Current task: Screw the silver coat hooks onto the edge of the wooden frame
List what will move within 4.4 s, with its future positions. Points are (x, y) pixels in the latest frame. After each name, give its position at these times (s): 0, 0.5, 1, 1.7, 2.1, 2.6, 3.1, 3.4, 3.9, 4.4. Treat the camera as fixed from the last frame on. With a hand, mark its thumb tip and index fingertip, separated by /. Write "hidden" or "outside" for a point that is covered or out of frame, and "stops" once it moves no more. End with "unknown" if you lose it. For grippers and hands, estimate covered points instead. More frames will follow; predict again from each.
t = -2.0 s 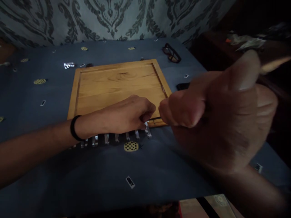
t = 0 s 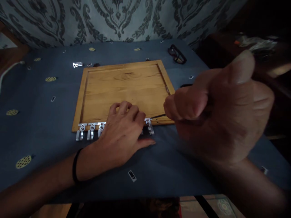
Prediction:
yellow and black screwdriver: (167, 114) (163, 115) (165, 117) (168, 119) (168, 118) (170, 117) (169, 116) (170, 116) (168, 115) (174, 112)
left hand: (153, 139)/(141, 121) (153, 134)/(143, 124) (152, 132)/(143, 127) (153, 133)/(142, 128) (152, 132)/(142, 127) (153, 133)/(143, 127) stops

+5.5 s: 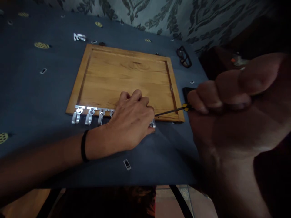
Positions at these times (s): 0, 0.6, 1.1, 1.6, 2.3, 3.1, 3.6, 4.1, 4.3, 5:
yellow and black screwdriver: (192, 107) (192, 107) (193, 98) (196, 99) (202, 101) (197, 100) (198, 100) (224, 89) (210, 89) (197, 94)

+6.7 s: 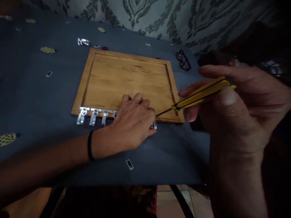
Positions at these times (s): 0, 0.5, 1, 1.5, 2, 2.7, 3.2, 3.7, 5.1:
yellow and black screwdriver: (193, 99) (195, 99) (198, 99) (196, 103) (216, 98) (198, 100) (197, 105) (206, 100) hidden

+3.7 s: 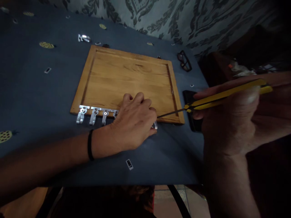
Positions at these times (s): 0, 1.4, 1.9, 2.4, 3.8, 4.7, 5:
yellow and black screwdriver: (211, 101) hidden (203, 107) (220, 103) (204, 108) (205, 112) (205, 112)

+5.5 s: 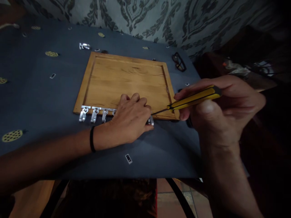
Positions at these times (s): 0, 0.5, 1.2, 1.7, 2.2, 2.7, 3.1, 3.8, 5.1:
yellow and black screwdriver: (186, 102) (186, 103) (184, 103) (200, 97) (185, 98) (185, 100) (202, 97) (185, 100) (184, 100)
right hand: (189, 102)/(192, 90) (189, 99)/(194, 88) (191, 102)/(187, 85) (230, 83)/(216, 82) (198, 87)/(195, 86) (193, 96)/(190, 84) (224, 85)/(217, 82) (189, 91)/(195, 92) (192, 89)/(194, 91)

